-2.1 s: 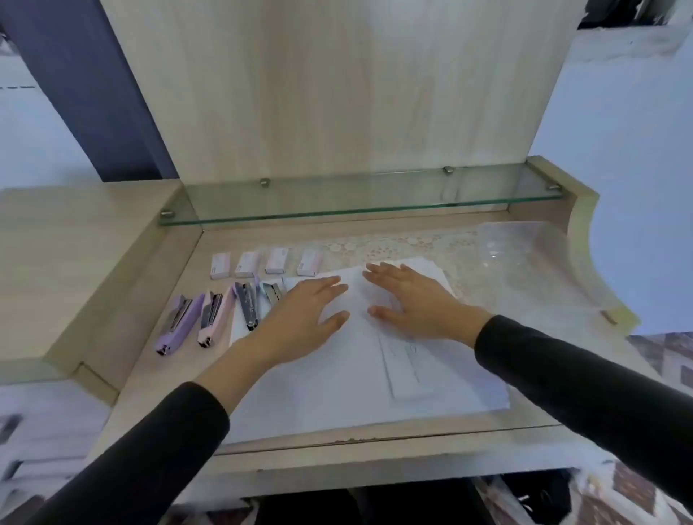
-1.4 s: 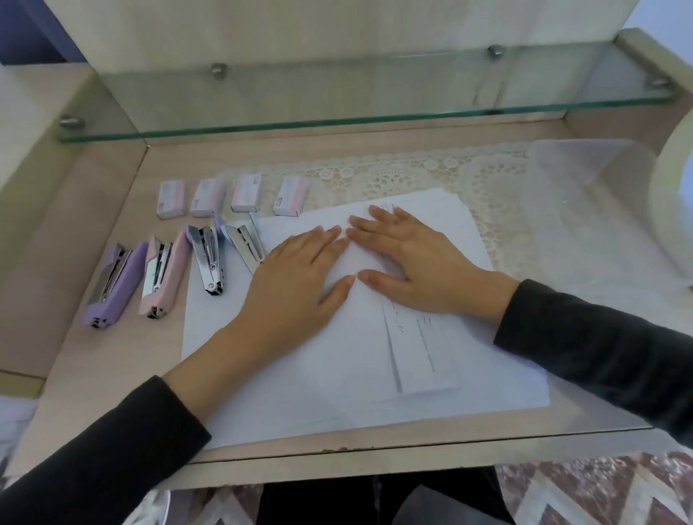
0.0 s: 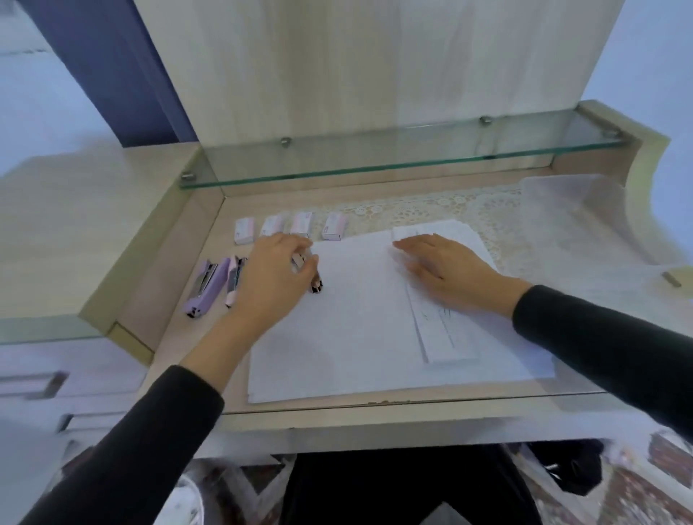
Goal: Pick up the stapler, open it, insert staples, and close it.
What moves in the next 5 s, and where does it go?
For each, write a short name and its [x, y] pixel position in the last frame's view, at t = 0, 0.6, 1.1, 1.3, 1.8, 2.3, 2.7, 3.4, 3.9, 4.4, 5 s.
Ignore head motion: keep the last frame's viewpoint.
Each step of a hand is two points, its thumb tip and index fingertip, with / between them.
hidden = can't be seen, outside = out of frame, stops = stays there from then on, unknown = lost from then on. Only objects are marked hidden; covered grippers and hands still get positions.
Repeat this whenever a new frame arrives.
light blue stapler: [307, 273] [310, 265] [328, 259] [328, 263] [371, 255] [372, 258] [371, 263] [372, 287] [392, 285] [404, 285] [404, 284]
left hand: [309, 252]/[310, 239] [317, 247]/[290, 267] [330, 266]/[325, 244] [335, 270]/[333, 258] [378, 253]/[379, 234] [371, 247]/[371, 235] [359, 242]/[363, 234] [323, 296]/[330, 282] [374, 292]/[392, 271] [387, 280]/[425, 264] [399, 285]/[392, 284]
right hand: [405, 261]/[396, 240] [419, 266]/[407, 250] [418, 264]/[409, 253] [417, 266]/[406, 248] [379, 246]/[375, 232] [378, 248]/[378, 238] [384, 245]/[382, 239] [438, 284]/[423, 271] [427, 283]/[421, 270] stops

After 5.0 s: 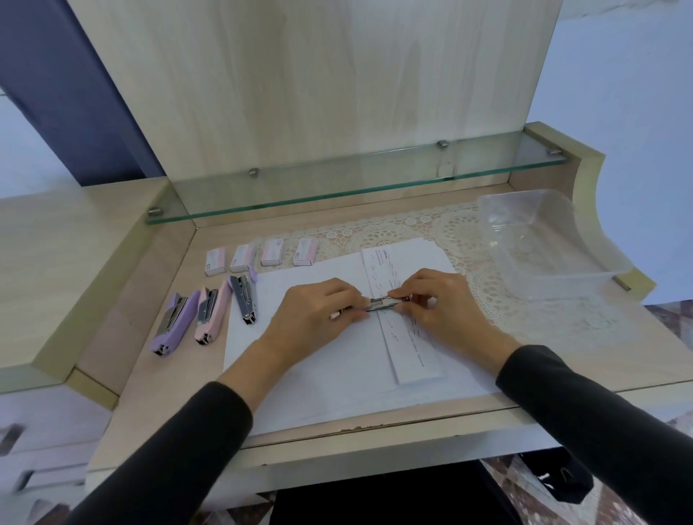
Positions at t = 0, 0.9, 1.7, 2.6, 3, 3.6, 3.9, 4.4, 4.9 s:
light blue stapler: [375, 305] [352, 308] [348, 312] [345, 313] [341, 312] stops
short strip of staples: hidden hidden hidden hidden hidden [374, 305] [398, 277] [523, 215] hidden
left hand: [367, 307]/[362, 306] [340, 318]/[335, 305] [337, 315]/[341, 304] [337, 315]/[338, 303] [333, 316]/[335, 303] stops
right hand: [396, 304]/[391, 293] [398, 306]/[386, 291] [405, 306]/[392, 303] [385, 304]/[377, 306] [360, 306]/[360, 309] [380, 300]/[381, 308] [406, 277]/[411, 279] [531, 204]/[525, 203] [533, 235]/[522, 234]

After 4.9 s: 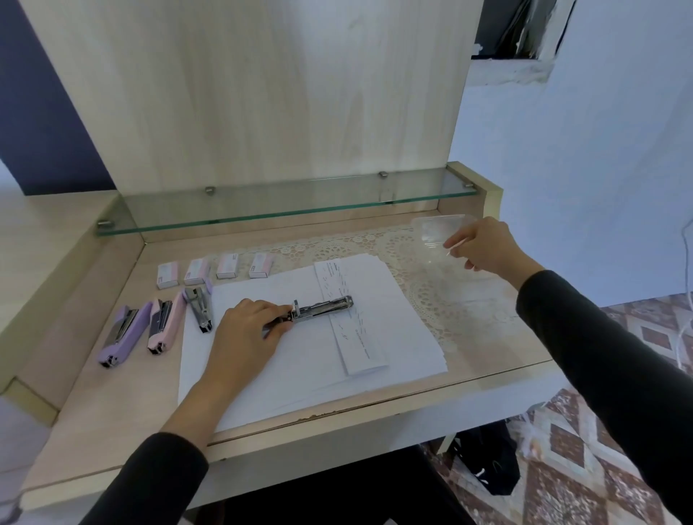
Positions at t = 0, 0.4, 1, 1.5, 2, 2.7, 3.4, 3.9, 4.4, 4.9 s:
pink and white staple box: [260, 265] [260, 265] [260, 265] [261, 263] [264, 288] [266, 294] [273, 295] stops
left hand: [288, 324]/[287, 313] [288, 323]/[290, 315] [247, 253]/[255, 265] [260, 268]/[254, 255] [255, 295]/[257, 273] [258, 302]/[261, 278] [279, 300]/[275, 276] stops
right hand: [454, 249]/[446, 248] [392, 249]/[384, 251] [337, 305]/[332, 304] [333, 287]/[330, 291] [299, 282]/[294, 272] [288, 294]/[286, 279] [296, 292]/[286, 286] [299, 291]/[299, 289] [297, 287]/[293, 286] [293, 295]/[294, 284]

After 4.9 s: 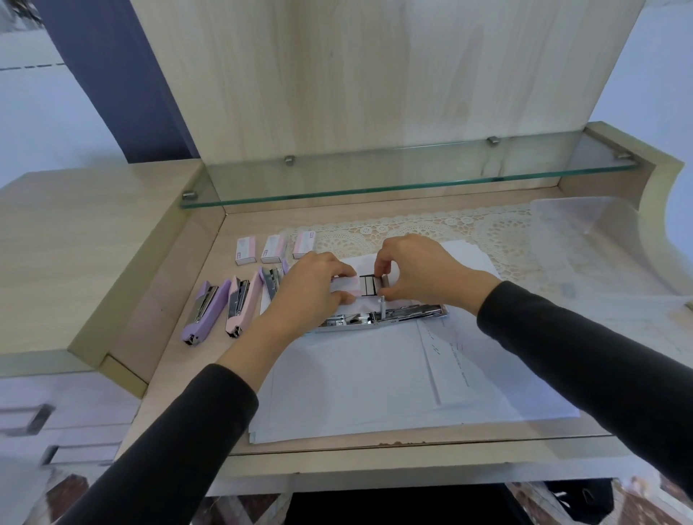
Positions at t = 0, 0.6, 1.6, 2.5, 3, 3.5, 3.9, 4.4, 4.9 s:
strip of staples: hidden [380, 279] [391, 262] [397, 306] [396, 312] [394, 315] [397, 307] [400, 310] [405, 295]
left hand: [354, 290]/[354, 268] [354, 289]/[354, 266] [359, 280]/[350, 259] [376, 321]/[371, 318] [377, 319]/[373, 314] stops
right hand: [374, 287]/[376, 274] [375, 286]/[374, 275] [390, 269]/[384, 258] [402, 310]/[397, 302] [402, 315]/[396, 306] [400, 312]/[395, 311] [400, 302]/[397, 302] [404, 303]/[396, 303] [408, 285]/[401, 287]

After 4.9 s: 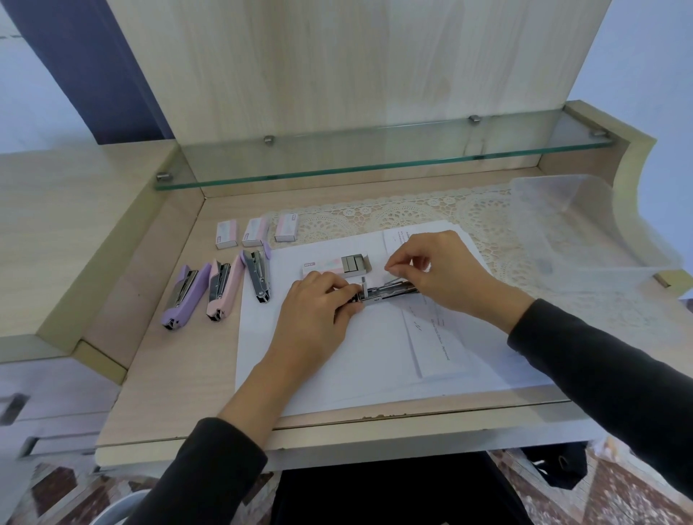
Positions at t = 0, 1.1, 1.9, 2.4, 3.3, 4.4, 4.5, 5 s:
strip of staples: [388, 274] [393, 271] [383, 290] [383, 295] [384, 293] [384, 295] [387, 295] hidden
right hand: [390, 264]/[384, 266] [398, 268]/[394, 271] [388, 293]/[380, 288] [388, 298]/[382, 295] [389, 294]/[380, 285] [386, 299]/[380, 286] [389, 300]/[385, 288] [415, 295]/[415, 286]

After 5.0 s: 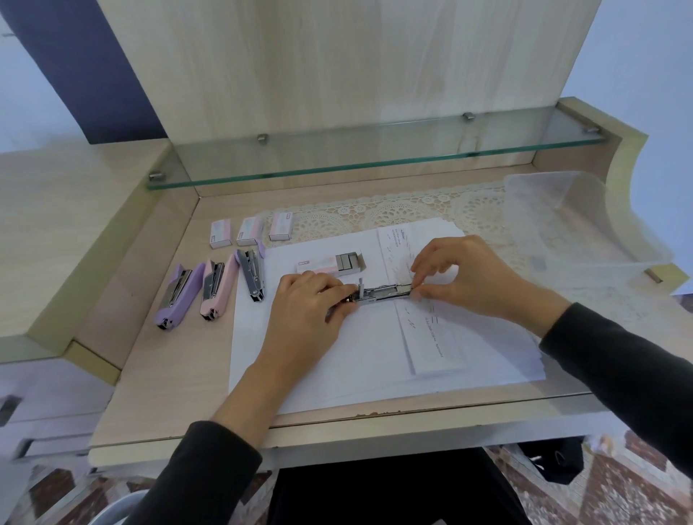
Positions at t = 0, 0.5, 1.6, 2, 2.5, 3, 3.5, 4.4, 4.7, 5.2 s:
light blue stapler: [360, 296] [361, 295] [350, 294] [351, 276] [354, 294] [358, 308] stops
left hand: [354, 296]/[353, 290] [346, 295]/[361, 277] [304, 302]/[310, 277] [345, 287]/[334, 263] [327, 275]/[325, 262] [308, 265]/[308, 254] [319, 272]/[313, 254] [329, 279]/[321, 254] [320, 277]/[319, 254] [327, 271]/[323, 249]
right hand: [409, 293]/[409, 284] [410, 291]/[401, 283] [408, 290]/[407, 281] [374, 277]/[376, 262] [398, 271]/[390, 260] [396, 270]/[394, 268] [359, 256]/[350, 248] [346, 264]/[344, 254] [347, 266]/[345, 256] [351, 260]/[347, 256]

